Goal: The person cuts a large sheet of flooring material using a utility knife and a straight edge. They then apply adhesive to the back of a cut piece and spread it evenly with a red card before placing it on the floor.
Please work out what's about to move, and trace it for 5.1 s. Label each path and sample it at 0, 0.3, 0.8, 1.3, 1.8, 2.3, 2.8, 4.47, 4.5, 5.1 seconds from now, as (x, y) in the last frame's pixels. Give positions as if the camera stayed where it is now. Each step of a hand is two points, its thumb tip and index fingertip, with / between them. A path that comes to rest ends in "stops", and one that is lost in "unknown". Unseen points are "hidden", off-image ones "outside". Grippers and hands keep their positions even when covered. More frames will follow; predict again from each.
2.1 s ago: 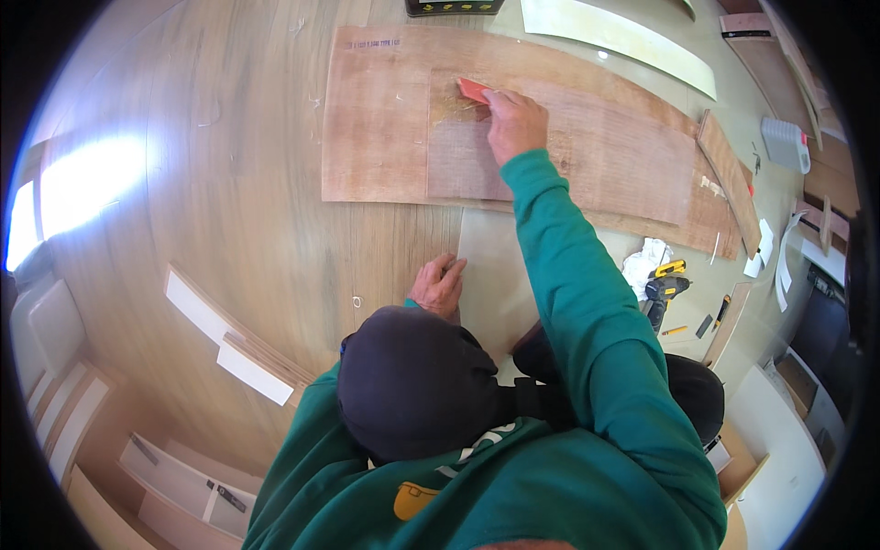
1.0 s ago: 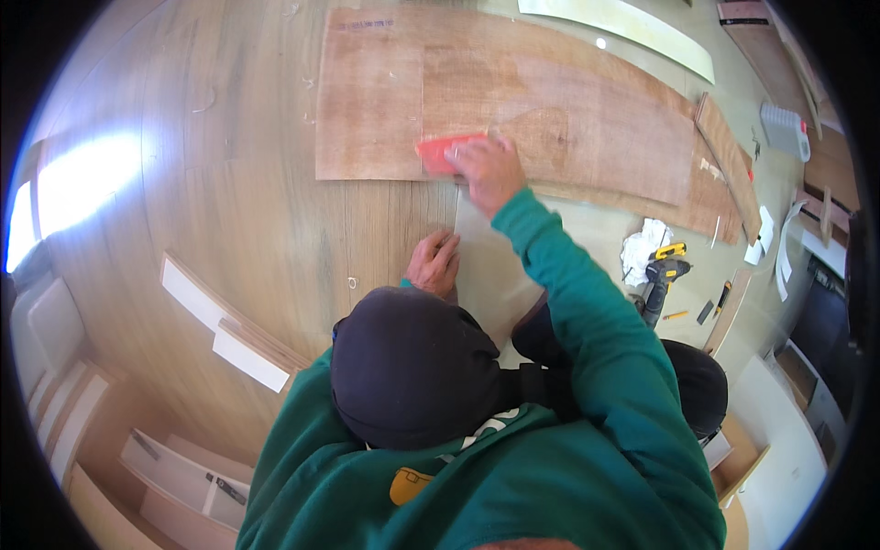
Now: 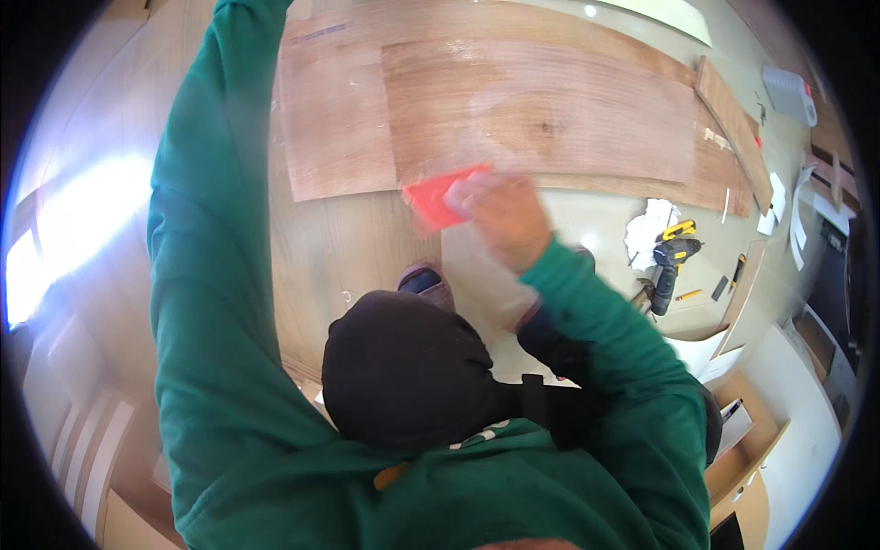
red spreader card: (445, 197) (770, 149) (709, 218) (632, 138) (616, 124) (620, 104) (640, 108) (582, 105) (565, 98) (493, 66)
black and yellow adhesive can: hidden outside outside (368, 43) (393, 57) (414, 64) (523, 35) outside stops
right hand: (485, 201)/(459, 191) (765, 171)/(761, 143) (711, 228)/(709, 213) (638, 151)/(630, 135) (627, 135)/(618, 119) (627, 120)/(623, 99) (641, 132)/(647, 111) (579, 122)/(578, 103) (564, 120)/(563, 101) (513, 85)/(498, 65)

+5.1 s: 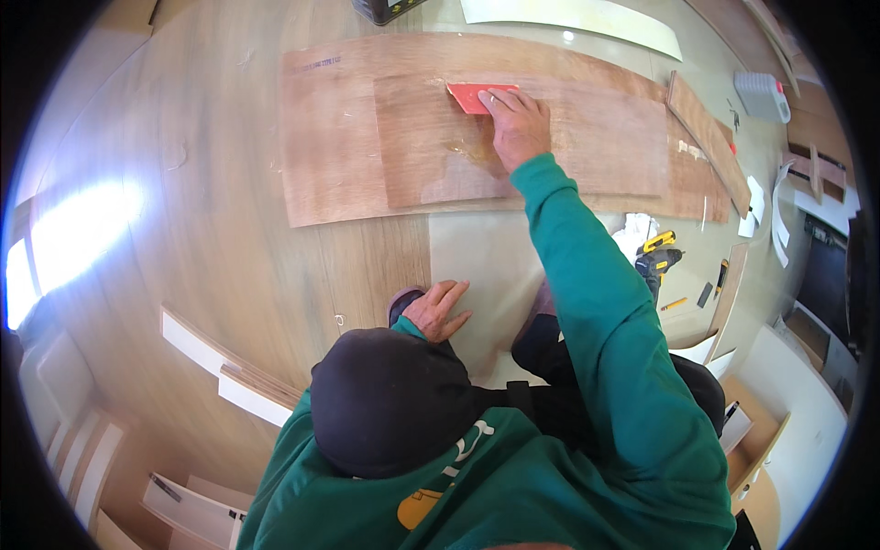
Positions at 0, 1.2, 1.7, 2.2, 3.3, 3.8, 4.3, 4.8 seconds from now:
red spreader card: (478, 98) (461, 223) (433, 225) (409, 211) (500, 90) (522, 207) (536, 112) (559, 83)
right hand: (497, 115)/(483, 97) (489, 227)/(466, 213) (458, 235)/(438, 217) (428, 233)/(420, 219) (520, 107)/(507, 91) (554, 213)/(532, 201) (559, 134)/(547, 113) (562, 105)/(557, 84)

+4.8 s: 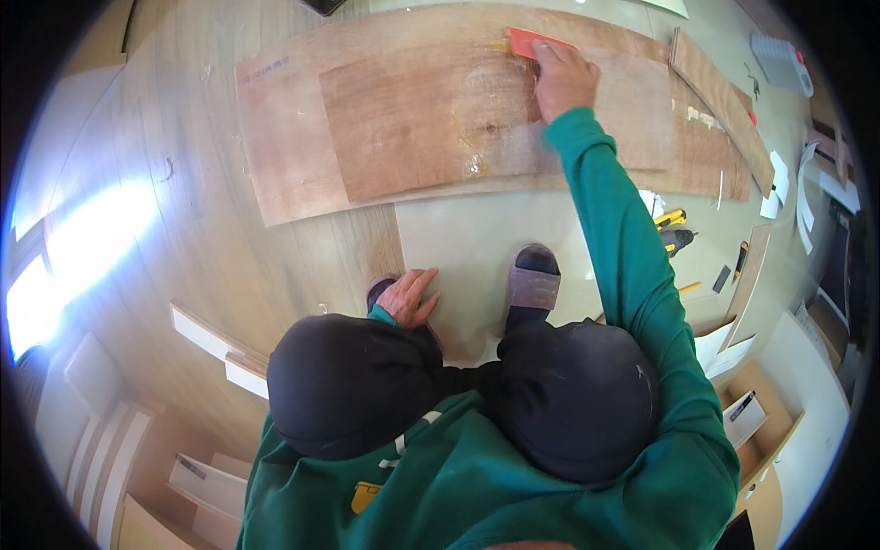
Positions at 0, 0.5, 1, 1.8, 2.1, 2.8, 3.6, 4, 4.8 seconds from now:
red spreader card: (536, 45) (475, 155) (540, 75) (506, 69) (520, 177) (555, 57) (575, 186) (595, 81) (574, 127)
right hand: (541, 71)/(533, 48) (504, 168)/(480, 155) (559, 94)/(543, 73) (528, 91)/(509, 74) (548, 191)/(527, 179) (574, 75)/(558, 54) (596, 199)/(582, 184) (613, 102)/(602, 80) (597, 146)/(580, 131)

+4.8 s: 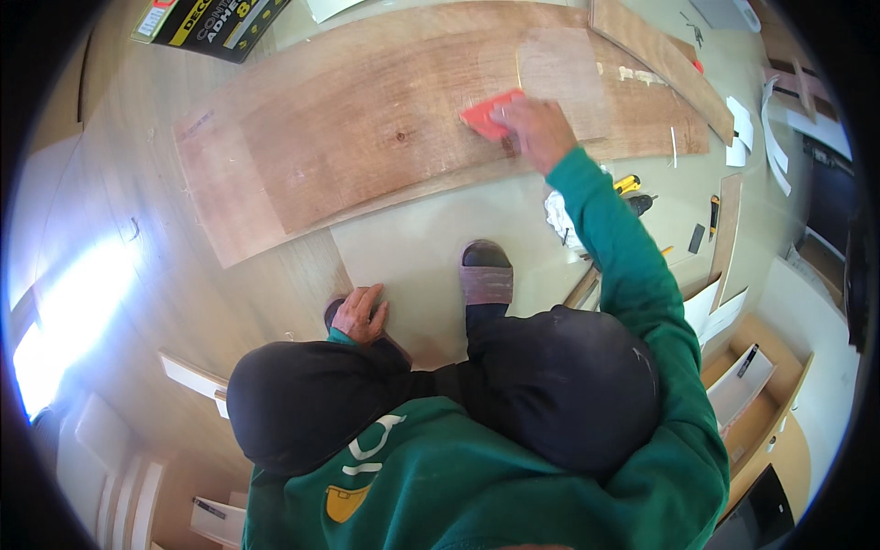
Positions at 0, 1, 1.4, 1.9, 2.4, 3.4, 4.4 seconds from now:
red spreader card: (492, 114) (556, 31) (532, 119) (557, 63) (556, 39) (622, 128) (567, 101)
thin rectangular plywood panel: (415, 120) (415, 120) (415, 120) (415, 120) (415, 120) (414, 119) (355, 139)
left hand: (384, 306)/(379, 286) (382, 308)/(378, 289) (382, 306)/(378, 287) (380, 305)/(377, 287) (382, 309)/(378, 290) (243, 229)/(222, 222) (195, 60)/(137, 62)
right hand: (520, 128)/(500, 117) (567, 49)/(553, 32) (554, 134)/(538, 123) (577, 80)/(561, 62) (573, 49)/(560, 37) (619, 131)/(619, 125) (575, 110)/(574, 98)

